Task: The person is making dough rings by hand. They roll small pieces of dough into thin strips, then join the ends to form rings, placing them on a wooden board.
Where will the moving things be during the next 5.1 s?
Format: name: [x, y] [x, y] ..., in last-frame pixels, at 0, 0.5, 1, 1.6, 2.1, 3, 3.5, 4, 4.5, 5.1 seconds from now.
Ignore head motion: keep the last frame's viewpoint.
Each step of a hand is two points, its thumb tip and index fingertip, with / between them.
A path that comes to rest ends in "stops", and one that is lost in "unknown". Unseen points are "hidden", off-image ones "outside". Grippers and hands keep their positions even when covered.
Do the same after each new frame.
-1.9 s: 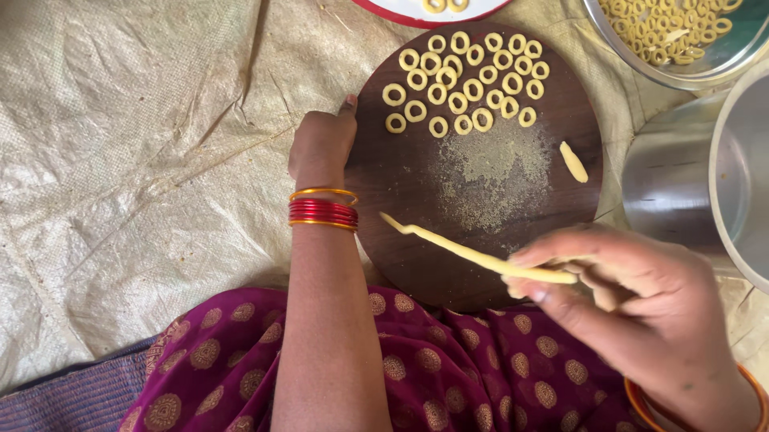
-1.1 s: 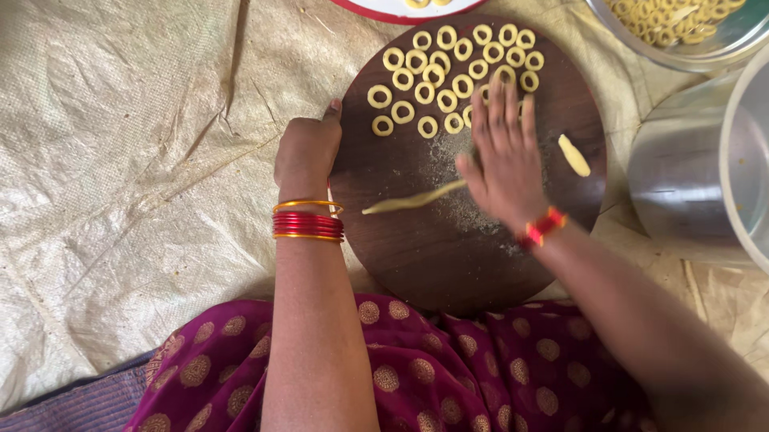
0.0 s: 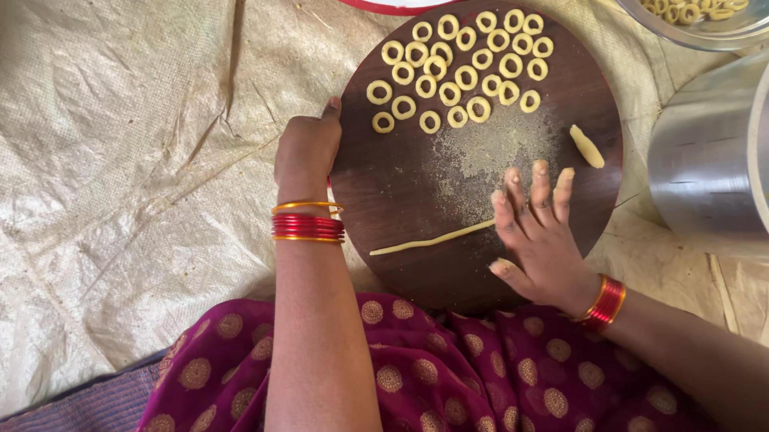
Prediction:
long thin dough strip: [463, 232] [477, 178] [464, 176] [448, 221] [443, 229] [489, 211] [485, 214] [497, 189] [461, 181] [464, 165]
left hand: [336, 100]/[328, 135] [341, 96]/[324, 132] [342, 95]/[322, 132] [343, 101]/[321, 120] [280, 40]/[332, 112] [329, 119]/[310, 150] [329, 137]/[325, 140] [319, 128]/[316, 131] [321, 131]/[313, 130] [318, 128]/[308, 125]
right hand: [490, 263]/[499, 191] [370, 176]/[371, 104] [363, 157]/[357, 99] [354, 254]/[350, 197] [352, 276]/[344, 216] [407, 238]/[410, 176] [404, 262]/[408, 192] [389, 210]/[387, 146] [471, 130]/[475, 74] [481, 112]/[498, 49]

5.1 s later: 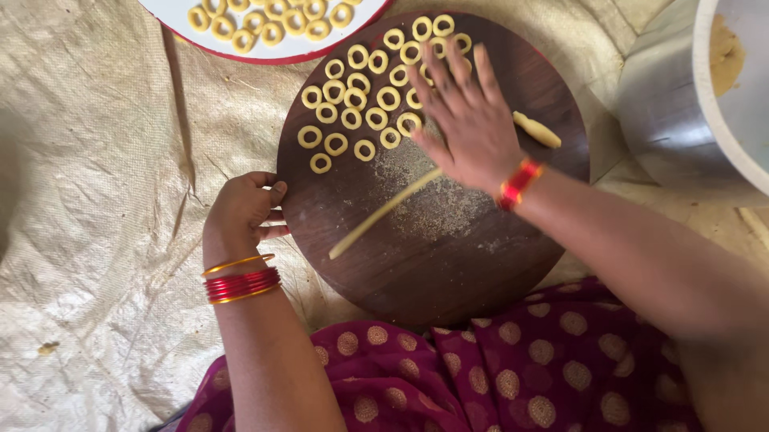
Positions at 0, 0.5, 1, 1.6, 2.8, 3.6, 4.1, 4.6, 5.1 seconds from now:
long thin dough strip: [417, 185] [443, 246] [425, 227] [441, 228] [465, 226] [456, 227] [447, 230] [446, 231] [446, 198]
left hand: [287, 184]/[284, 181] [287, 186]/[287, 185] [290, 185]/[291, 185] [294, 185]/[297, 187] [371, 264]/[354, 278] [297, 302]/[293, 300] [358, 261]/[360, 260] [410, 252]/[403, 246] [406, 237]/[408, 234]
right hand: [414, 132]/[416, 67] [494, 244]/[486, 183] [443, 190]/[430, 136] [350, 268]/[324, 222] [503, 213]/[499, 196] [478, 211]/[468, 199] [475, 214]/[465, 201] [452, 251]/[444, 223] [458, 203]/[451, 186]

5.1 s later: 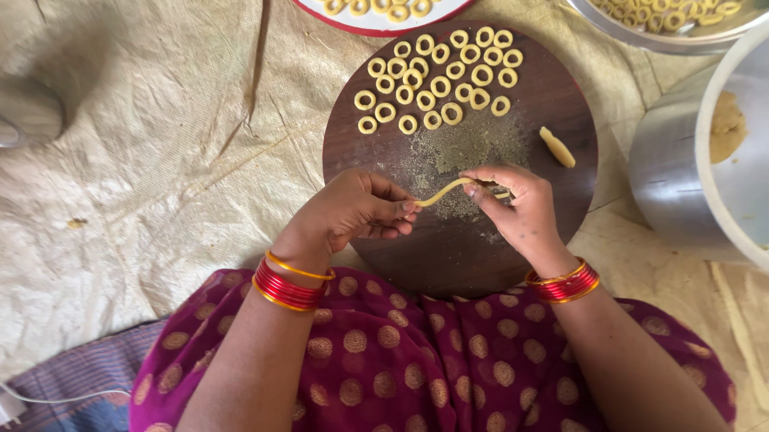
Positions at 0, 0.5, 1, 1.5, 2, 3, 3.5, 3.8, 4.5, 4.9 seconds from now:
long thin dough strip: [457, 182] [456, 179] [455, 199] [471, 199] [472, 193] [496, 194] [495, 196] [494, 203] [488, 209] [485, 210]
small dough ring: hidden hidden hidden [445, 177] [463, 177] [459, 192] [434, 187] [445, 173] stops
left hand: [411, 206]/[414, 206] [409, 206]/[418, 206] [420, 198]/[427, 194] [432, 196]/[432, 183] [446, 195]/[446, 180] [436, 195]/[438, 186] [409, 185]/[414, 187] [370, 171]/[366, 168] [407, 194]/[420, 178] [406, 190]/[420, 180]
right hand: [468, 191]/[465, 174] [471, 184]/[468, 165] [446, 210]/[447, 194] [456, 203]/[461, 190] [469, 199]/[470, 183] [494, 182]/[492, 171] [496, 182]/[492, 173] [496, 182]/[492, 174] [486, 185]/[484, 175] [485, 187]/[483, 177]

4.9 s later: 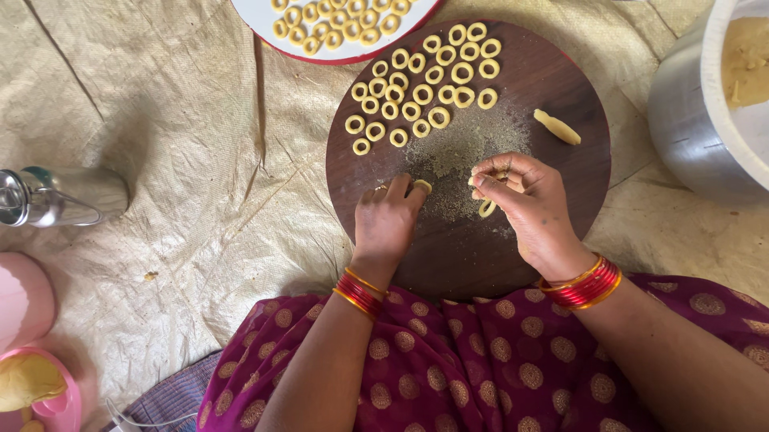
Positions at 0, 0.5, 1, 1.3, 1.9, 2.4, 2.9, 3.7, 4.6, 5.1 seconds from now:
long thin dough strip: [485, 204] [484, 204] [482, 206] [481, 207] [463, 203] [456, 211] [453, 195] [459, 189] stops
small dough ring: [422, 187] [373, 161] [371, 173] stops
left hand: [412, 197]/[422, 184] [363, 172]/[371, 160] [339, 177]/[330, 150] [340, 196]/[328, 194] [344, 194]/[325, 191] [440, 201]/[441, 199] [431, 204]/[428, 189] [444, 216]/[450, 216] [452, 221]/[454, 221] [451, 218]/[456, 220]
right hand: [479, 181]/[477, 171] [478, 181]/[476, 169] [478, 182]/[476, 171] [479, 179]/[475, 171] [475, 198]/[460, 169] [467, 206]/[451, 176] [463, 207]/[457, 195] [463, 195]/[454, 175] stops

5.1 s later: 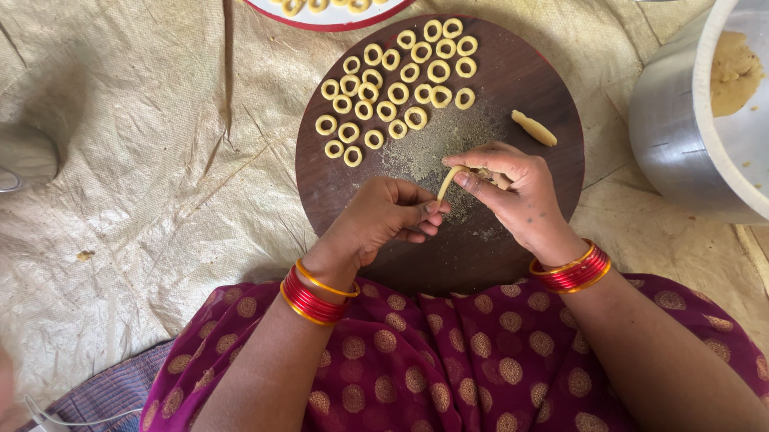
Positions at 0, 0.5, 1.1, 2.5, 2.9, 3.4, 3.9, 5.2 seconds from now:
long thin dough strip: [451, 175] [447, 175] [448, 174] [453, 179] [459, 179] [470, 177] [482, 162] [480, 164]
small dough ring: hidden hidden hidden [438, 160] [450, 163] [460, 166] [451, 172] [313, 152]
left hand: [440, 205]/[443, 208] [439, 206]/[437, 205] [435, 195]/[439, 198] [431, 174]/[435, 169] [441, 174]/[442, 161] [447, 179]/[446, 166] [438, 180]/[442, 171] [309, 157]/[307, 159]
right hand: [455, 180]/[448, 159] [456, 180]/[448, 160] [456, 181]/[448, 162] [453, 190]/[453, 176] [452, 190]/[451, 177] [466, 180]/[460, 178] [489, 162]/[478, 162] [487, 164]/[474, 164]

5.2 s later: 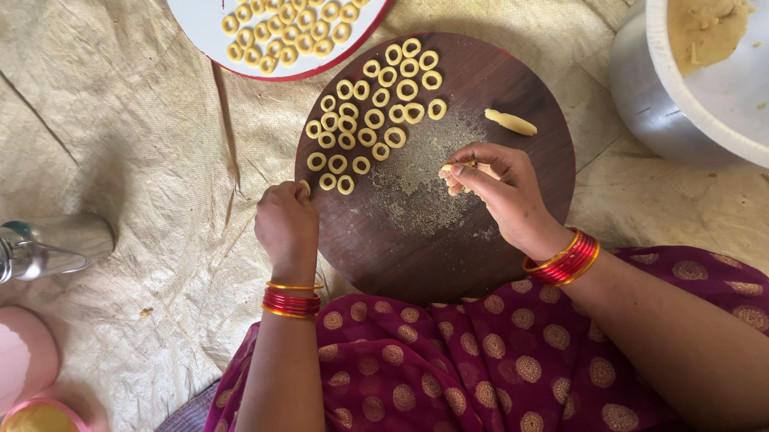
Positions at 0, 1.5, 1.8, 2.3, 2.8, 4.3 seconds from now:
long thin dough strip: [448, 172] [426, 178] [432, 176] [432, 186] [422, 186] [467, 181]
small dough ring: hidden hidden hidden [414, 173] [404, 168] [373, 163]
left hand: [303, 192]/[302, 194] [405, 189]/[415, 188] [421, 203]/[431, 201] [404, 189]/[416, 175] [412, 187]/[403, 172] [364, 174]/[367, 162]
right hand: [454, 170]/[444, 172] [435, 187]/[425, 167] [441, 175]/[442, 157] [434, 193]/[426, 174] [426, 195]/[422, 184] [467, 163]/[456, 167]

